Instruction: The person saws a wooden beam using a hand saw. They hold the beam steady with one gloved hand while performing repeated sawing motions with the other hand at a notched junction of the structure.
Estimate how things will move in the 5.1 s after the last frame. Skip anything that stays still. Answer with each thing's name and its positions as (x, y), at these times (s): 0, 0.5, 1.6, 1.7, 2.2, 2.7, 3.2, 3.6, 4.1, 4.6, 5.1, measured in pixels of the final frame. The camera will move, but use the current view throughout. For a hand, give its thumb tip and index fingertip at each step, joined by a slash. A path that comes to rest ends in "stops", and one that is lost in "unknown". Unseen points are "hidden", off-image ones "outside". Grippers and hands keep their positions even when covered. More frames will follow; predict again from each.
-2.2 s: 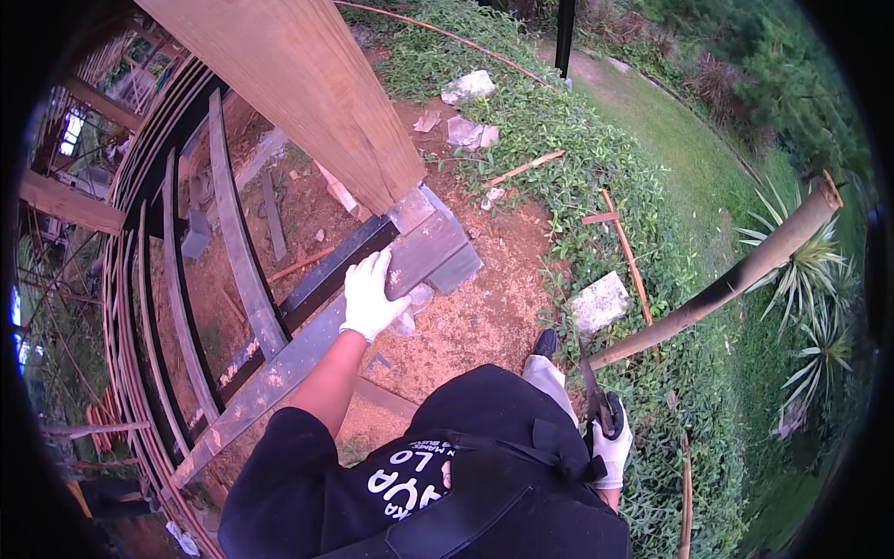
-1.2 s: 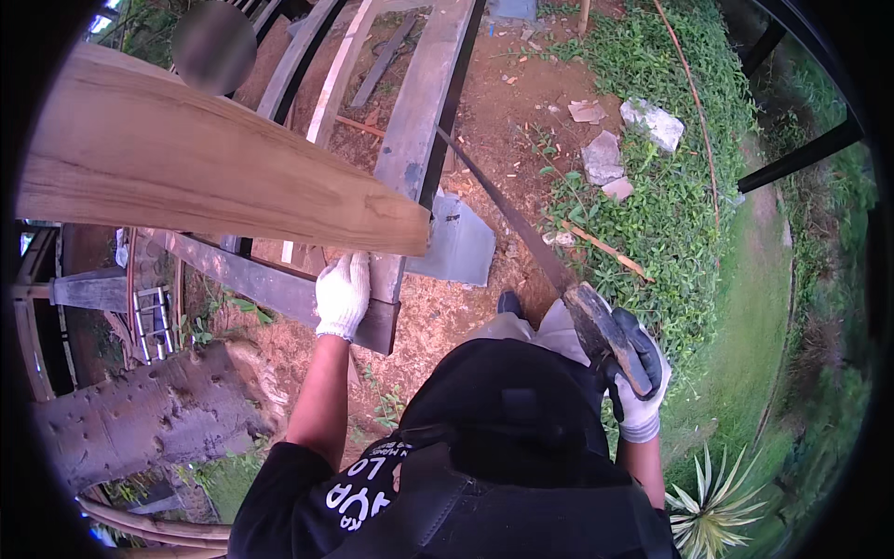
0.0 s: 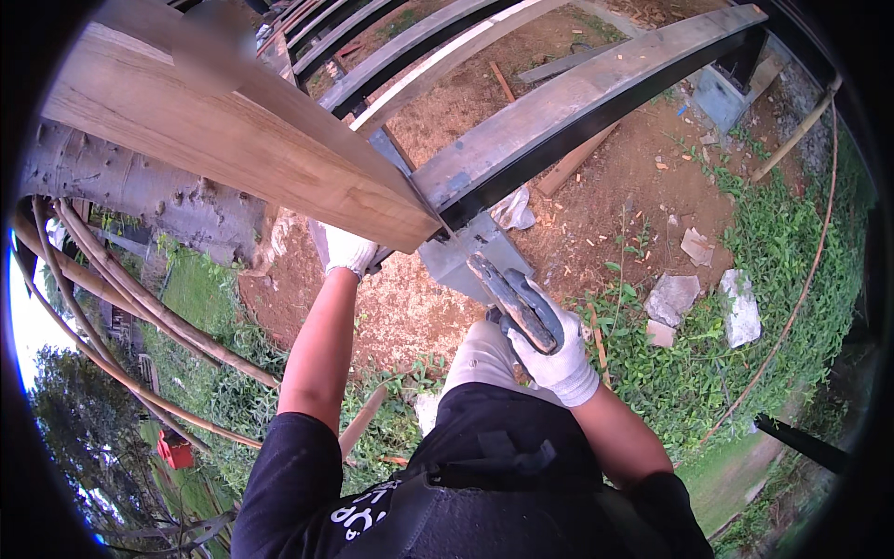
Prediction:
hand saw: (483, 271) (473, 237) (486, 295) (469, 263) (443, 223) (443, 250) (468, 290) (439, 230) (457, 256) (477, 296) (495, 327)
left hand: (361, 208)/(355, 195) (375, 205)/(374, 196) (343, 229)/(344, 213) (355, 226)/(353, 209) (362, 218)/(355, 206) (358, 230)/(347, 209) (323, 233)/(341, 213) (367, 218)/(357, 203) (350, 216)/(358, 203) (344, 218)/(351, 206) (325, 228)/(347, 214)
right hand: (506, 342)/(521, 288) (506, 296)/(513, 246) (519, 368)/(530, 309) (495, 326)/(505, 268) (464, 284)/(475, 234) (464, 309)/(475, 256) (498, 354)/(502, 306) (464, 295)/(476, 243) (488, 323)/(497, 275) (490, 353)/(500, 302) (512, 382)/(520, 335)

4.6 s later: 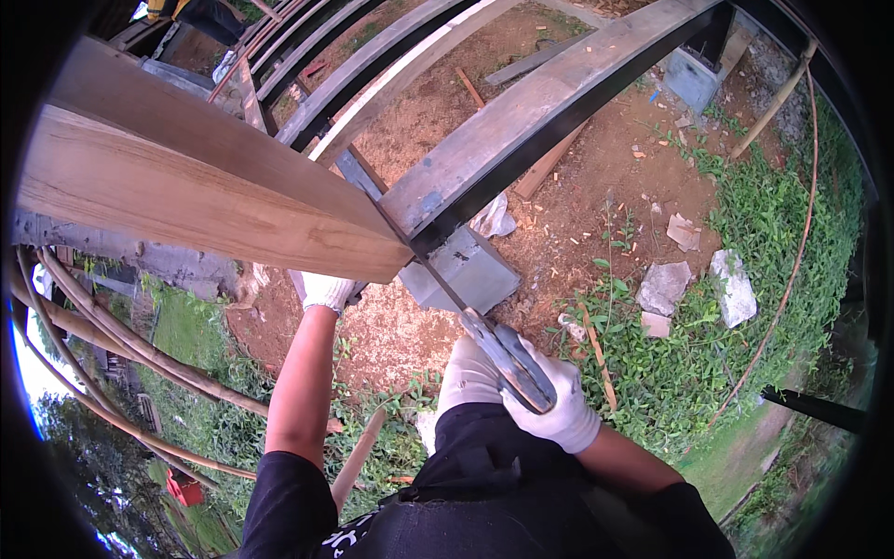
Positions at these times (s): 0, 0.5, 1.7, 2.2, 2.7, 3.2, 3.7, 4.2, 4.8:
hand saw: (469, 317) (492, 349) (462, 314) (494, 339) (493, 341) (457, 287) (420, 252) (435, 271) (467, 320)
left hand: (326, 240)/(333, 225) (308, 251)/(329, 234) (334, 235)/(336, 219) (350, 229)/(336, 216) (355, 235)/(336, 217) (310, 233)/(332, 211) (354, 245)/(341, 229) (373, 256)/(350, 233) (336, 235)/(333, 220)
right hand: (489, 375)/(495, 323) (514, 403)/(519, 357) (495, 373)/(496, 326) (532, 409)/(537, 360) (525, 411)/(533, 360) (484, 357)/(498, 301) (455, 326)/(464, 272) (469, 344)/(484, 288) (499, 374)/(503, 331)

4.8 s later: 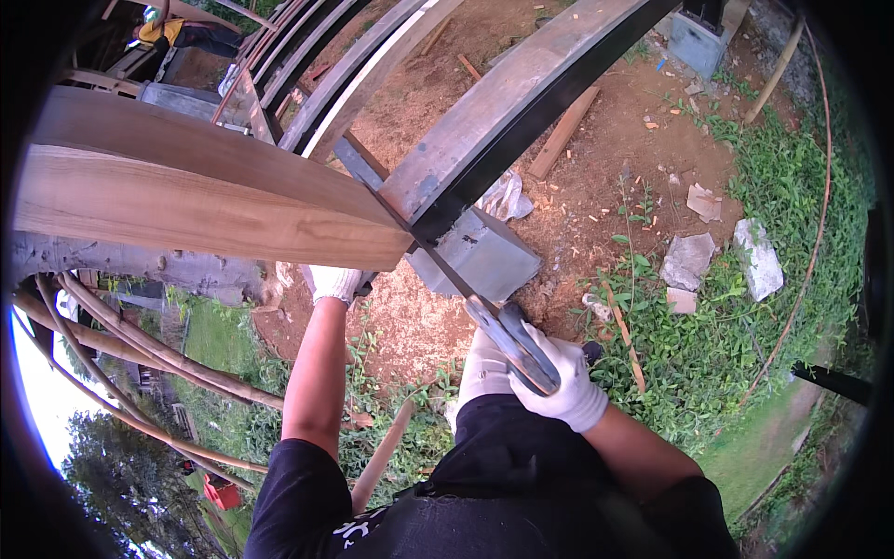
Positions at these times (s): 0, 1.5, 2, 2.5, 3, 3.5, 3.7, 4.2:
hand saw: (472, 300) (855, 161) (656, 289) (528, 305) (534, 326) hidden (724, 226) (580, 285)
left hand: (347, 229)/(344, 215) (361, 214)/(368, 222) stops
right hand: (510, 355)/(509, 309) (841, 311)/(853, 259) (668, 381)/(698, 342) (584, 389)/(600, 333) (587, 401)/(603, 345) (827, 393)/(849, 319) (748, 381)/(764, 318) (635, 370)/(646, 317)

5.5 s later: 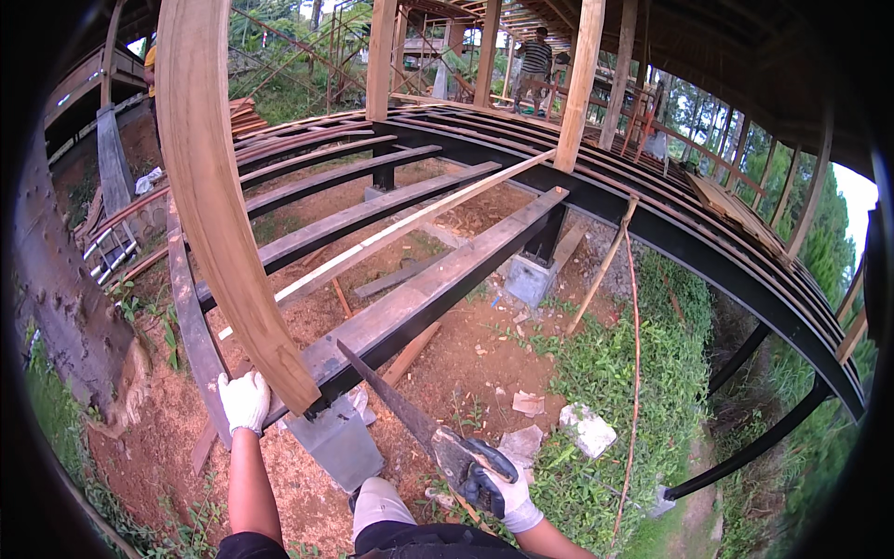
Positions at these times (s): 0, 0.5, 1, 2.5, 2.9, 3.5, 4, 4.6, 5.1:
hand saw: (425, 430) (421, 432) (409, 429) (563, 356) (531, 417) (475, 442) (500, 428) (488, 441) (473, 447)
right hand: (474, 471)/(473, 446) (468, 476)/(470, 449) (466, 478)/(455, 447) (550, 415)/(564, 385) (524, 447)/(529, 429) (482, 469)/(482, 454) (494, 453)/(500, 434) (484, 462)/(489, 442) (475, 475)/(479, 449)

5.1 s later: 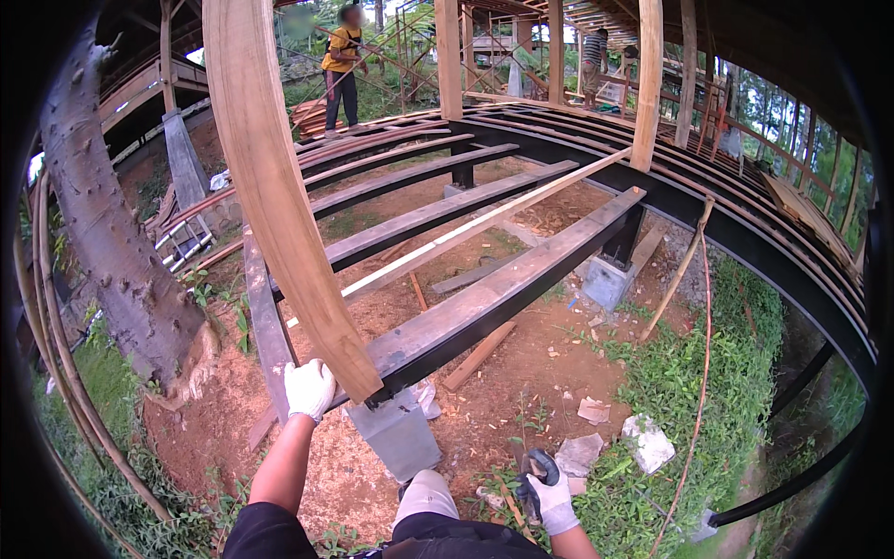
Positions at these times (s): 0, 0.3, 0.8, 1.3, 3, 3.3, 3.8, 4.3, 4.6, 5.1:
hand saw: (528, 450) (553, 394) (450, 435) (407, 399) (435, 443) (442, 448) (452, 445) (440, 430) (436, 430) (455, 441)
left hand: (325, 366)/(323, 372) (328, 365)/(324, 373) (324, 366)/(320, 366) (323, 368)/(308, 349) (330, 366)/(323, 364) (334, 372)/(325, 373) (327, 362)/(327, 374) (305, 360)/(313, 354) (284, 360)/(297, 355) (320, 375)/(320, 376)
right hand: (524, 478)/(534, 453) (552, 482)/(589, 433) (485, 494)/(495, 458) (430, 447)/(437, 412) (451, 475)/(450, 442) (465, 490)/(463, 460) (466, 470)/(467, 442) (465, 457)/(466, 429) (471, 466)/(473, 436) (482, 472)/(482, 439)

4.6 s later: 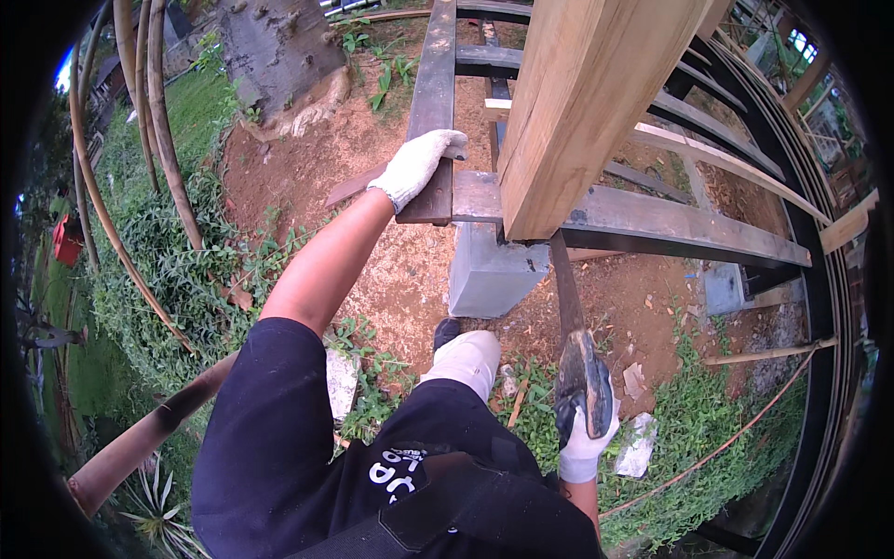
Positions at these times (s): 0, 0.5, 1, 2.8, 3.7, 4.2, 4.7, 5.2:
hand saw: (573, 328) (578, 352) (573, 359) (558, 364) (550, 354) (549, 311) (554, 254) (554, 257)
left hand: (454, 138)/(471, 141) (485, 177)/(480, 177) (504, 170)/(484, 180) (460, 146)/(464, 139) unknown
right hand: (575, 392)/(598, 362) (576, 403)/(601, 370) (564, 408)/(592, 378) (537, 421)/(581, 385) (542, 406)/(564, 374) (532, 389)/(564, 358) (532, 332)/(567, 303) (533, 315)/(566, 285)

